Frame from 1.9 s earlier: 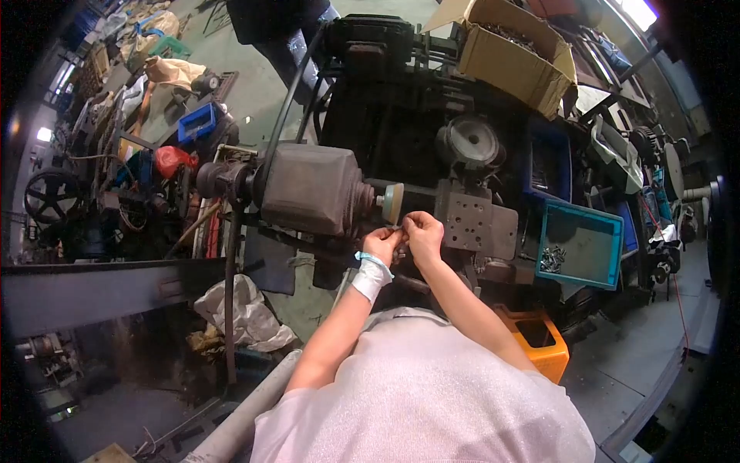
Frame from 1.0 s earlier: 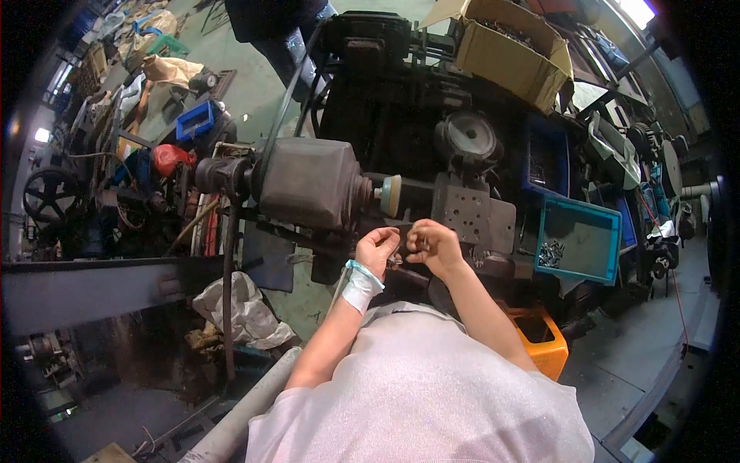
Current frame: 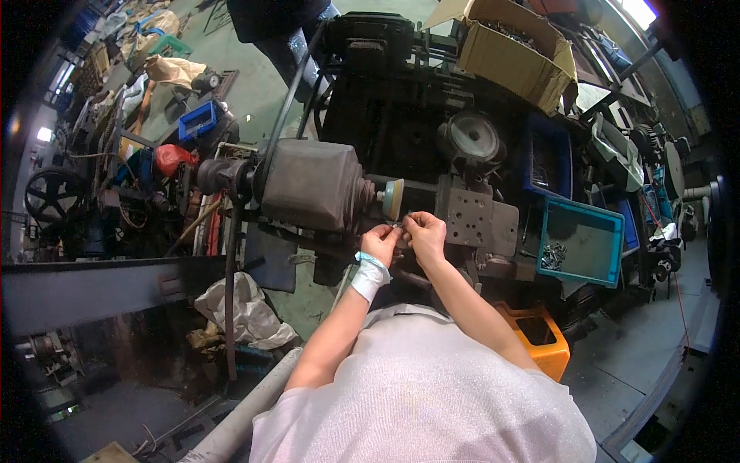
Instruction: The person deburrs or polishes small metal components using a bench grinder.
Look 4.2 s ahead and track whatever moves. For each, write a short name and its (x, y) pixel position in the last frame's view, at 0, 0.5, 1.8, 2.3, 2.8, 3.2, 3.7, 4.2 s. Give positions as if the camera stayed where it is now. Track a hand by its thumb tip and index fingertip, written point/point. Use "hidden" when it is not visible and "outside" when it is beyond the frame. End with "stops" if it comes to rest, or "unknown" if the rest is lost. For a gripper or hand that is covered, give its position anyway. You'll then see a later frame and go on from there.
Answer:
small metal part: (401, 226) (398, 222) (399, 222) (404, 226) (395, 251) (399, 239) (399, 224) (398, 221)
left hand: (399, 228)/(398, 232) (397, 220)/(400, 227) (400, 222)/(401, 227) (396, 227)/(399, 233) (382, 229)/(393, 235) (397, 244)/(398, 247) (399, 227)/(399, 233) (401, 224)/(400, 231)
right hand: (405, 217)/(405, 217) (404, 212)/(402, 212) (404, 212)/(403, 211) (417, 215)/(414, 214) (401, 250)/(401, 251) (410, 232)/(409, 233) (406, 213)/(405, 215) (405, 210)/(403, 212)

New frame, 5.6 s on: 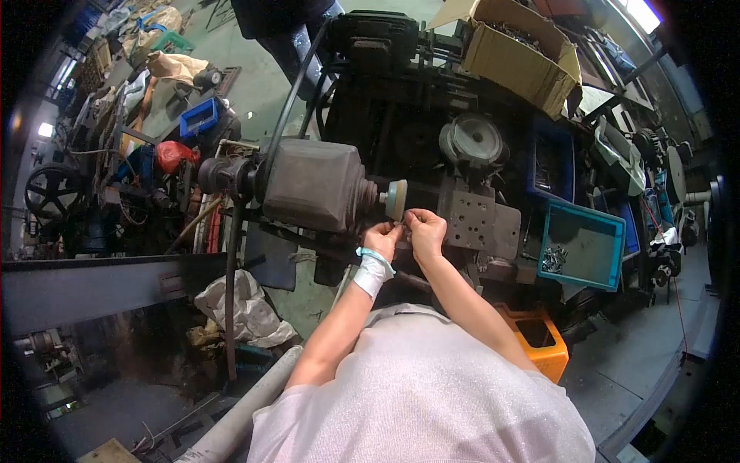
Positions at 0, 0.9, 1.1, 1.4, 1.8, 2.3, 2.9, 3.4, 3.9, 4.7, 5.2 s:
small metal part: (402, 223) (391, 252) (402, 243) (402, 241) (404, 225) (401, 223) (406, 233) (403, 224) (400, 221) (395, 255) (404, 257)
left hand: (400, 223)/(401, 230) (378, 232)/(398, 233) (384, 236)/(400, 241) (402, 244)/(401, 242) (403, 230)/(402, 235) (402, 226)/(401, 230) (397, 233)/(403, 243) (401, 226)/(399, 229) (398, 221)/(398, 225) (395, 266)/(407, 240) (406, 268)/(415, 247)
right hand: (407, 212)/(406, 211) (398, 263)/(398, 252) (412, 244)/(409, 240) (412, 236)/(411, 235) (410, 217)/(410, 218) (408, 213)/(407, 212) (415, 230)/(411, 225) (409, 218)/(408, 218) (407, 213)/(406, 212) (405, 258)/(405, 251) (411, 252)/(409, 249)

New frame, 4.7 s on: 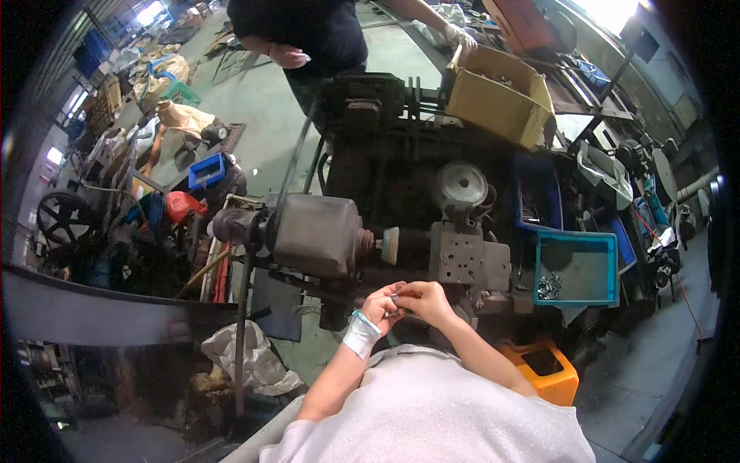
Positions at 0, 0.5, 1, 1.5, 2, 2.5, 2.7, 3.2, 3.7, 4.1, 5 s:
small metal part: (393, 296) (401, 298) (402, 301) (400, 286) (395, 270) (395, 268) (399, 270) (401, 278) (398, 269) (398, 268) (399, 284)
left hand: (393, 306)/(404, 283) (404, 308)/(411, 289) (404, 305)/(403, 304) (401, 290)/(403, 292) (396, 271)/(398, 278) (395, 270)/(396, 275) (396, 272)/(396, 278) (398, 278)/(400, 283) (397, 270)/(397, 275) (397, 270)/(398, 274) (391, 284)/(396, 283)
right hand: (402, 299)/(402, 292) (407, 293)/(406, 291) (406, 298)/(405, 296) (408, 281)/(408, 281) (404, 261)/(403, 262) (403, 259)/(401, 260) (405, 262)/(403, 262) (407, 270)/(405, 267) (404, 259)/(401, 259) (404, 259)/(402, 258) (405, 283)/(405, 280)

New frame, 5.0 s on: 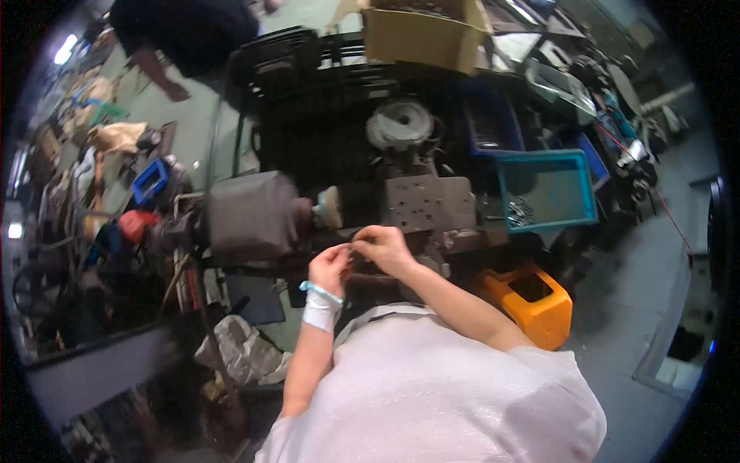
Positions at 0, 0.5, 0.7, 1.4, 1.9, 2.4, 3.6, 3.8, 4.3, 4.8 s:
small metal part: (351, 245) (346, 235) (347, 232) (346, 230) (351, 238) (347, 229) (345, 257) (354, 249) (349, 231) (347, 229)
left hand: (343, 248)/(348, 245) (345, 240)/(346, 239) (345, 237)/(347, 239) (344, 232)/(348, 239) (346, 240)/(350, 244) (345, 232)/(348, 240) (318, 247)/(339, 239) (350, 251)/(352, 248) (348, 234)/(350, 238) (346, 232)/(349, 239)
right hand: (356, 243)/(357, 240) (354, 226)/(353, 228) (352, 222)/(352, 223) (351, 219)/(349, 220) (355, 230)/(353, 228) (351, 220)/(351, 219) (353, 256)/(351, 253) (358, 240)/(357, 242) (352, 220)/(353, 221) (350, 217)/(351, 217)

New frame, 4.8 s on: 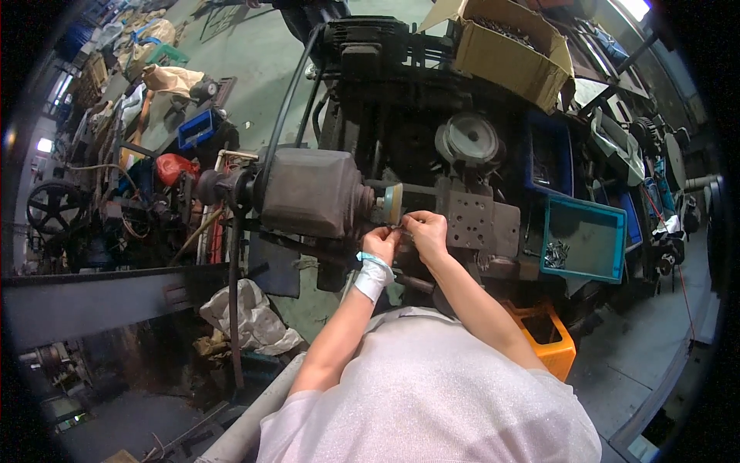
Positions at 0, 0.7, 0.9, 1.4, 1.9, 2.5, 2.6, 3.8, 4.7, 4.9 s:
small metal part: (399, 227) (403, 237) (402, 232) (400, 227) (409, 238) (399, 226) (399, 227) hidden hidden hidden
handful of small metal parts: hidden (416, 250) (413, 246) (416, 249) (420, 253) hidden hidden (538, 56) hidden hidden
left hand: (398, 229)/(398, 237) (398, 237)/(400, 244) (398, 234)/(398, 237) (400, 228)/(401, 234) (406, 244)/(409, 247) (399, 229)/(400, 235) (399, 229)/(400, 235) (385, 262)/(390, 265) (410, 289)/(414, 292) (438, 302)/(440, 304)
right hand: (405, 216)/(405, 216) (410, 228)/(409, 227) (409, 227)/(409, 227) (406, 219)/(405, 217) (416, 235)/(414, 232) (405, 220)/(405, 219) (405, 220)/(405, 219) (558, 48)/(544, 53) (554, 263)/(550, 247) (547, 261)/(544, 241)

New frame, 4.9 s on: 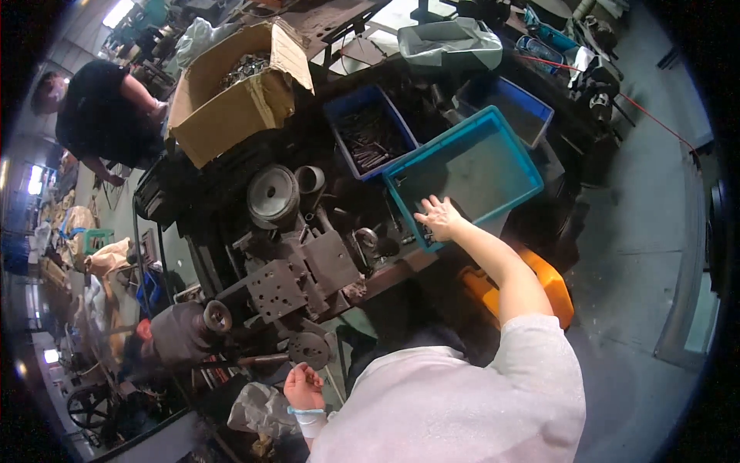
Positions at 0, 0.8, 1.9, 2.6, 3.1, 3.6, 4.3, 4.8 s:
bunch of small shiny metal parts: (428, 233) (435, 222) (455, 201) (371, 312) (294, 397) (252, 422) (251, 388) (239, 378)
small metal part: hidden hidden hidden hidden hidden hidden (264, 353) (255, 341)
left hand: (295, 366)/(303, 365) (322, 368)/(330, 365) (324, 361)/(331, 359) (345, 289)/(378, 274) (291, 355)/(302, 351) (262, 376)/(274, 374) (257, 351)/(272, 352) (255, 344)/(260, 340)
right hand: (439, 231)/(422, 215) (438, 227)/(423, 220) (445, 187)/(441, 194) (366, 312)/(360, 302) (278, 386)/(267, 370) (254, 374)/(241, 358) (262, 345)/(263, 344) (254, 335)/(257, 333)

